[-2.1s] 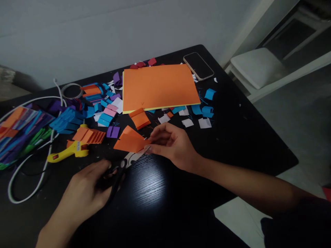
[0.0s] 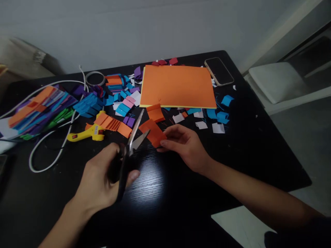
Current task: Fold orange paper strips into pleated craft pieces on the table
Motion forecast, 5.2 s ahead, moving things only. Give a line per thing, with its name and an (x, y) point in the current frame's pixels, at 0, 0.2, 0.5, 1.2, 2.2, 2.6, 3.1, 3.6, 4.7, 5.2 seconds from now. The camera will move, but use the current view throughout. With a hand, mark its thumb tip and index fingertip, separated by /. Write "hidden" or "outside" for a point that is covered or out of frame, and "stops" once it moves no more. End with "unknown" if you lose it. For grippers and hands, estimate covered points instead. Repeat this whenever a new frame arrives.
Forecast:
black-handled scissors: (128, 152) (138, 152) (139, 152) (140, 152) (141, 151) (142, 151) (141, 150) (141, 149) (124, 135) (127, 135)
orange paper strip: (154, 133) (157, 127) (155, 128) (155, 128) (154, 127) (154, 127) (154, 127) (154, 127) (158, 131) (163, 134)
left hand: (136, 166)/(126, 162) (128, 164)/(122, 164) (126, 165)/(122, 164) (128, 164)/(122, 167) (129, 165)/(123, 167) (128, 164)/(123, 167) (127, 163)/(121, 168) (128, 162)/(121, 168) (129, 154)/(121, 163) (130, 154)/(119, 165)
right hand: (160, 145)/(164, 136) (163, 141)/(168, 130) (162, 140)/(167, 130) (162, 141)/(169, 130) (162, 140)/(169, 132) (163, 140)/(170, 132) (163, 139)/(169, 132) (163, 139)/(170, 132) (162, 142)/(168, 135) (163, 138)/(168, 134)

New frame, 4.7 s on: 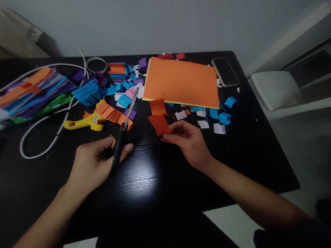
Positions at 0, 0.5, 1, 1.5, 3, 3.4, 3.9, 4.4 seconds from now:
black-handled scissors: (124, 127) (127, 128) (127, 130) (131, 137) (139, 145) (139, 144) (138, 142) (132, 129)
orange paper strip: (160, 125) (165, 129) (162, 127) (167, 115) (158, 127) (157, 126) (166, 130) (162, 134)
left hand: (129, 147)/(120, 155) (129, 147)/(118, 157) (129, 148)/(112, 160) (128, 153)/(115, 156) (129, 155)/(123, 157) (129, 157)/(121, 160) (129, 156)/(121, 163) (127, 142)/(115, 140)
right hand: (164, 137)/(170, 131) (166, 133)/(170, 129) (168, 132)/(169, 119) (171, 125)/(174, 116) (166, 136)/(168, 125) (166, 136)/(168, 126) (165, 135)/(168, 125) (165, 133)/(166, 130)

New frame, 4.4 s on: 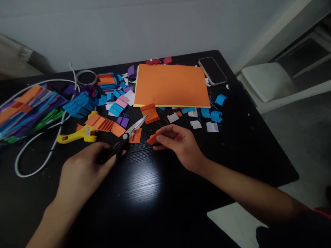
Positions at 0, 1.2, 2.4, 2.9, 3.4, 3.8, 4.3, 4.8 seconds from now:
orange paper strip: (153, 139) (152, 138) (145, 157) (145, 156) (143, 156) (144, 156) (143, 158) (143, 160)
left hand: (121, 151)/(110, 149) (119, 154)/(114, 148) (140, 165)/(142, 158) (140, 164)/(142, 157) (139, 163)/(142, 153) (140, 163)/(144, 155) (140, 163)/(138, 158) (140, 163)/(138, 154)
right hand: (156, 138)/(157, 135) (152, 144)/(153, 133) (144, 169)/(144, 153) (144, 167)/(143, 151) (143, 166)/(144, 151) (143, 166)/(143, 153) (142, 165)/(146, 159) (144, 164)/(146, 166)

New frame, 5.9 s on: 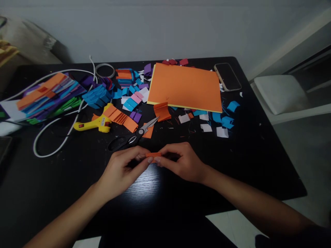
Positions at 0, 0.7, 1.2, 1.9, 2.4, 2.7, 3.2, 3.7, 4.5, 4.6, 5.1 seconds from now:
orange paper strip: (154, 155) (154, 155) (155, 156) (144, 143) (113, 114) hidden hidden hidden hidden hidden hidden
bunch of pleated orange paper: (117, 116) (117, 116) (117, 116) (117, 116) (117, 116) (120, 118) (120, 118) (114, 116) (156, 160) (157, 157) (160, 155)
left hand: (151, 159)/(153, 157) (149, 157)/(151, 160) (149, 155)/(153, 150) (138, 142)/(140, 134) (115, 111)/(111, 109) (117, 115)/(115, 114) (121, 116)/(123, 112) (118, 116)/(116, 109) (155, 158)/(157, 151) (154, 157)/(158, 148) (154, 159)/(159, 152)
right hand: (154, 160)/(154, 161) (154, 157)/(155, 159) (154, 160)/(156, 161) (154, 155)/(155, 155) (155, 154)/(155, 154) (156, 154)/(155, 155) (156, 155)/(155, 155) (155, 154)/(156, 154) (159, 162)/(161, 161) (159, 159)/(161, 157) (160, 155)/(162, 154)

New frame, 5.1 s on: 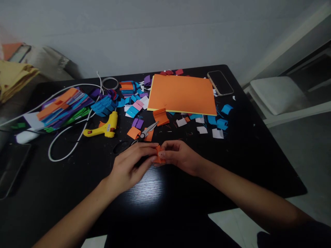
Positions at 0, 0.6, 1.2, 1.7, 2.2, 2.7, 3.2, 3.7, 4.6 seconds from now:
left hand: (154, 160)/(158, 153) (161, 165)/(160, 155) (161, 168)/(159, 163) (160, 168)/(154, 167) (160, 167)/(157, 164) (160, 166)/(158, 163) (159, 165)/(158, 159) (161, 166)/(159, 162) (159, 166)/(163, 162)
right hand: (158, 155)/(161, 154) (158, 156)/(162, 155) (156, 162)/(163, 160) (155, 165)/(160, 163) (157, 163)/(164, 161) (157, 160)/(162, 158) (157, 161)/(160, 154) (158, 161)/(162, 156) (161, 157)/(167, 156)

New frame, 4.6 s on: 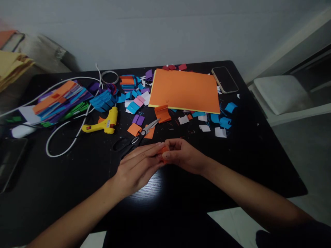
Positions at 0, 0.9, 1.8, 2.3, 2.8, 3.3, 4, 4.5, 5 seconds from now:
small orange paper rectangle: (150, 133) (150, 133) (150, 133) (150, 133) (150, 133) (150, 133) (150, 133) (163, 147) (163, 151)
folded orange paper piece: (135, 130) (135, 130) (135, 130) (135, 130) (135, 130) (134, 130) (138, 143) (135, 150) (143, 149)
bunch of pleated orange paper: (163, 152) (161, 158) (123, 119) stops
left hand: (161, 164)/(165, 160) (163, 167)/(160, 164) (127, 123)/(125, 112) (128, 121)/(124, 112) (128, 122)/(125, 112) (139, 133)/(130, 127) (139, 139)/(140, 137) (135, 144)/(135, 147) (142, 148)/(143, 146)
right hand: (162, 156)/(169, 154) (158, 165)/(169, 159) (163, 144)/(159, 142) (163, 145)/(160, 143) (164, 144)/(160, 143) (162, 146)/(161, 146) (152, 158)/(143, 145) (169, 157)/(165, 148) (170, 146)/(158, 140)

